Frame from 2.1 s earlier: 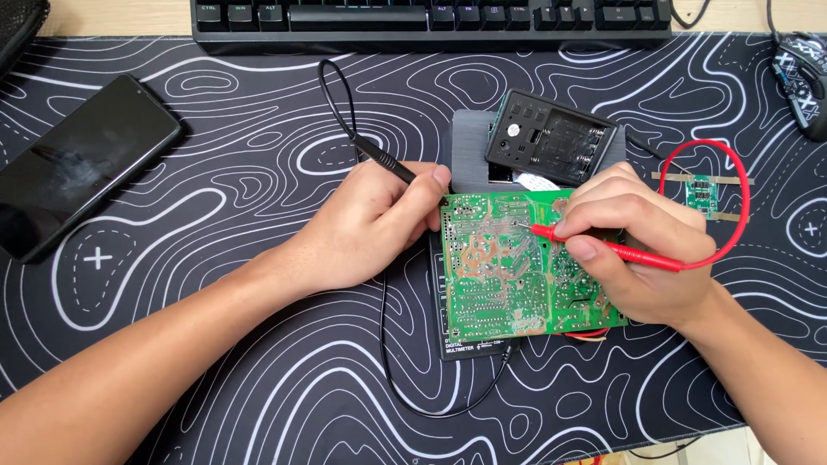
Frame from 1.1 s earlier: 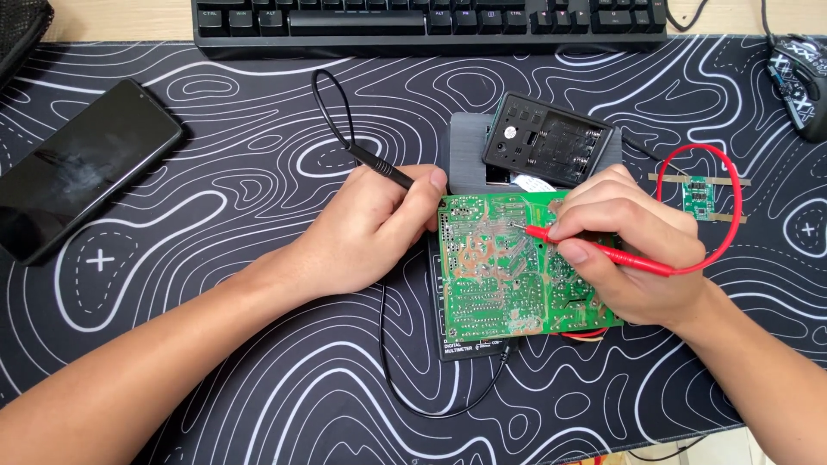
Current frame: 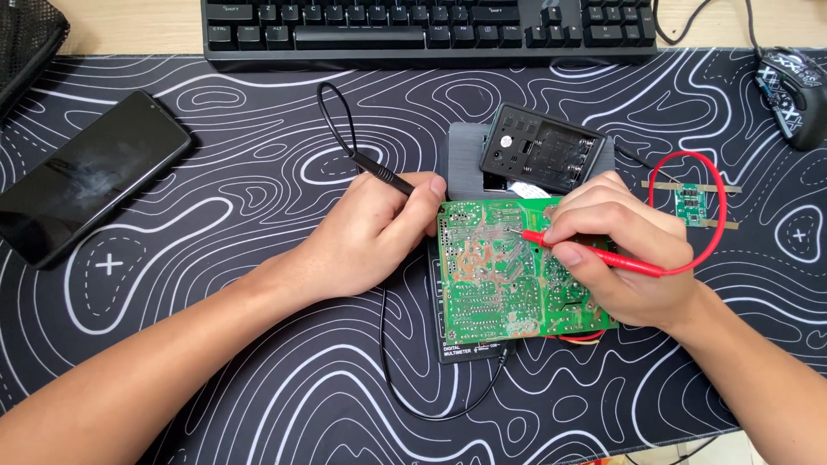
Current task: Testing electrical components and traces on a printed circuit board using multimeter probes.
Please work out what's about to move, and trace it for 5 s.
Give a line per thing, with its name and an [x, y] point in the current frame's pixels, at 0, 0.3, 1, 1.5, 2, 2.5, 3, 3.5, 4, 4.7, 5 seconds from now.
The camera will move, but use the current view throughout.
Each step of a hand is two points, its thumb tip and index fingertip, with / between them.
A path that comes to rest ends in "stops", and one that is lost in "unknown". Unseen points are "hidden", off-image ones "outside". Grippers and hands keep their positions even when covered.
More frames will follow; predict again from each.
black multimeter probe: [393, 180] [393, 180] [393, 180] [393, 181] [394, 181] [392, 181] [392, 182] [391, 186] [400, 181] [432, 151] [487, 158]
red multimeter probe: [592, 253] [591, 253] [592, 253] [592, 253] [592, 254] [591, 253] [583, 226] [572, 192] [575, 208] stops
left hand: [438, 183]/[413, 245] [437, 183]/[415, 241] [438, 183]/[414, 241] [436, 183]/[414, 241] [437, 183]/[415, 239] [435, 182]/[415, 245] [436, 183]/[414, 239] [437, 186]/[416, 237] [453, 192]/[415, 241] [392, 186]/[302, 251] [436, 178]/[421, 246]
right hand: [562, 244]/[550, 236] [562, 246]/[551, 237] [561, 244]/[551, 236] [562, 244]/[551, 236] [560, 246]/[551, 238] [562, 244]/[553, 236] [539, 245]/[535, 233] [531, 224]/[528, 222] [527, 229]/[540, 229] [530, 232]/[542, 235] [529, 231]/[542, 236]

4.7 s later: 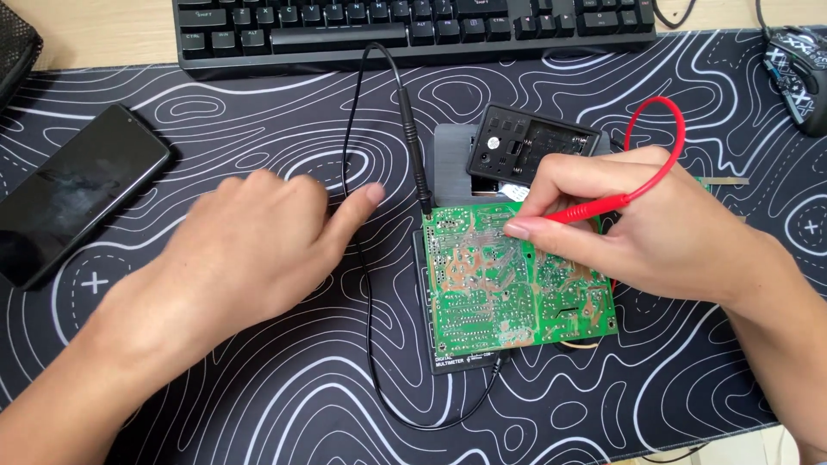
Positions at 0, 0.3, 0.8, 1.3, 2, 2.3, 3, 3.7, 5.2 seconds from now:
black multimeter probe: [415, 154] [471, 160] [455, 155] [375, 187] [369, 196] [367, 200] [367, 202] stops
red multimeter probe: [566, 216] [567, 214] [567, 215] [566, 216] [566, 214] [565, 215] [569, 214] [568, 215] [610, 247]
left hand: [374, 192]/[284, 263] [417, 184]/[407, 253] [470, 210]/[408, 241] [411, 218]/[393, 254] [442, 171]/[392, 249] [418, 192]/[406, 240] [417, 193]/[387, 243] [418, 196]/[377, 240] [420, 200]/[388, 239]
right hand: [517, 237]/[531, 239] [517, 236]/[531, 240] [516, 239]/[534, 240] [515, 238]/[536, 241] [515, 236]/[532, 238] [514, 235]/[531, 239] [516, 236]/[532, 238] [516, 237]/[534, 238] [563, 259]/[559, 242]

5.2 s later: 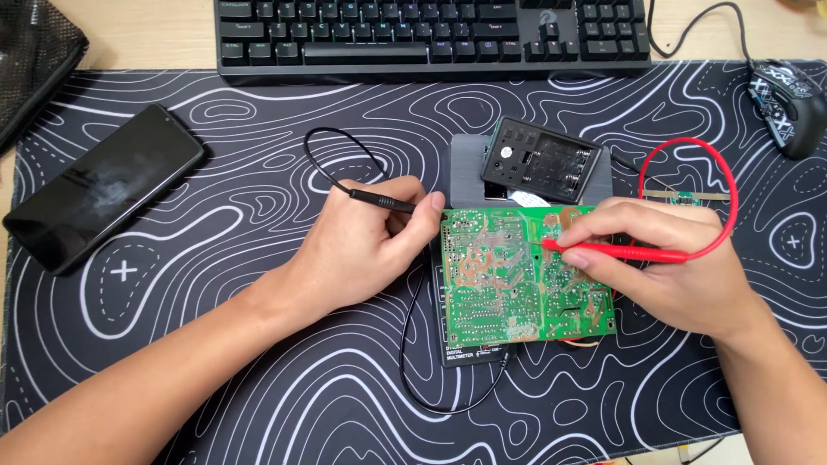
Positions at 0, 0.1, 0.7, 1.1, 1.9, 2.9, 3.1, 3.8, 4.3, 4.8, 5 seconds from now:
red multimeter probe: [611, 251] [608, 249] [599, 237] [596, 246] [605, 242] [593, 270] [598, 267] [621, 266] [565, 306] [558, 305] [559, 303]
right hand: [569, 261]/[564, 245] [566, 258]/[560, 242] [574, 245]/[565, 227] [574, 252]/[563, 237] [580, 245]/[572, 237] [563, 270]/[555, 251] [565, 265]/[559, 248] [587, 262]/[576, 252] [543, 294]/[553, 285] [547, 310]/[542, 289] [547, 302]/[543, 290]

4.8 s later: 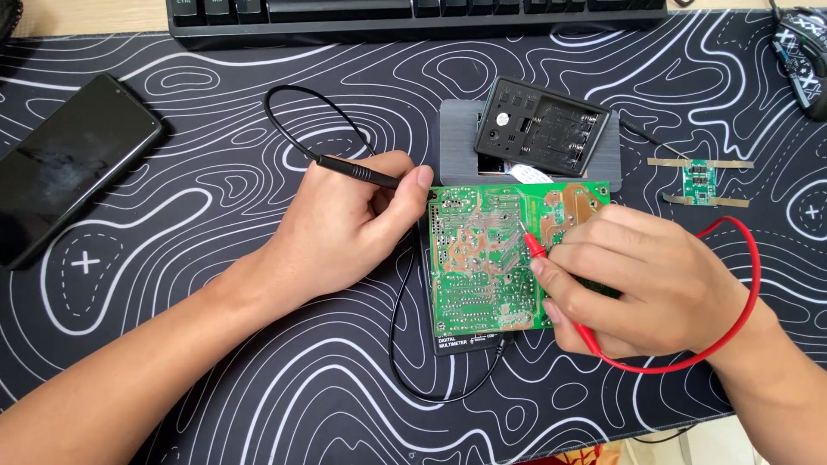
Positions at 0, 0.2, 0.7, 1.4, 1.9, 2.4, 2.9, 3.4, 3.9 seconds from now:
red multimeter probe: [560, 288] [560, 286] [559, 286] [565, 295] [566, 293] [565, 289] [582, 274] [590, 261] [594, 249]
right hand: [547, 293]/[541, 271] [547, 284]/[543, 272] [546, 283]/[540, 271] [549, 305]/[540, 276] [551, 298]/[539, 273] [565, 294]/[536, 273] [569, 271]/[545, 261] [575, 257]/[551, 247] [587, 235]/[556, 235]

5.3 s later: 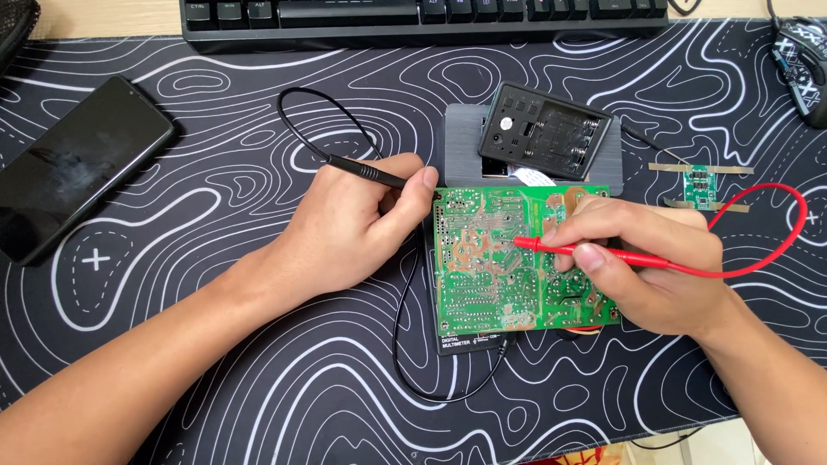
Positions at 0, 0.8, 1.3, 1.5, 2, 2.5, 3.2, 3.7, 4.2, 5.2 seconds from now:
black multimeter probe: [376, 176] [380, 172] [376, 174] [376, 176] [375, 177] [374, 177] [375, 181] [372, 198] [365, 204] [363, 188]
red multimeter probe: [591, 253] [587, 261] [587, 262] [588, 262] [590, 257] [586, 267] [585, 271] [583, 264] [581, 256] [590, 254]
left hand: [429, 176]/[391, 218] [439, 180]/[422, 210] [438, 182]/[398, 219] [440, 184]/[402, 220] [437, 183]/[400, 221] [437, 184]/[401, 220] [436, 183]/[404, 216] [433, 181]/[407, 206] [431, 186]/[416, 203] [422, 194]/[419, 218]
right hand: [580, 247]/[551, 239] [577, 255]/[548, 248] [577, 257]/[547, 248] [577, 255]/[548, 248] [582, 247]/[554, 239] [577, 258]/[550, 251] [571, 264]/[547, 260] [586, 273]/[564, 254] [587, 261]/[560, 242] [580, 250]/[554, 239]

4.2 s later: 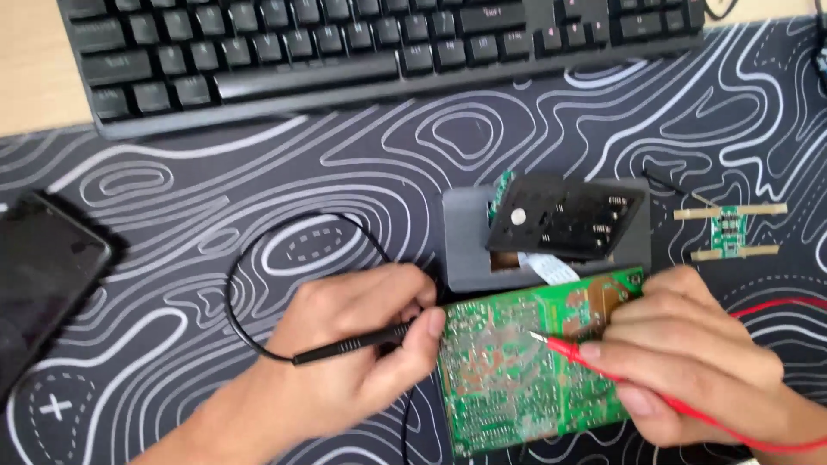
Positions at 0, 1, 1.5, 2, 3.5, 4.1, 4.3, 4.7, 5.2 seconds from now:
black multimeter probe: [362, 341] [356, 316] [357, 310] [366, 276] [360, 307] stops
red multimeter probe: [612, 372] [624, 374] [624, 369] [636, 367] [609, 374] [600, 380] [600, 378] [606, 378] [598, 372]
left hand: [438, 315]/[421, 325] [429, 327]/[424, 329] [432, 319]/[414, 343] [438, 282]/[330, 366] [429, 307]/[414, 335] [429, 306]/[412, 337] stops
right hand: [620, 381]/[587, 348] [614, 373]/[580, 346] [617, 368]/[581, 344] [626, 360]/[597, 341] [589, 365]/[580, 355] [581, 373]/[568, 364] [575, 371]/[568, 361] [583, 365]/[575, 361] [578, 359]/[566, 355]

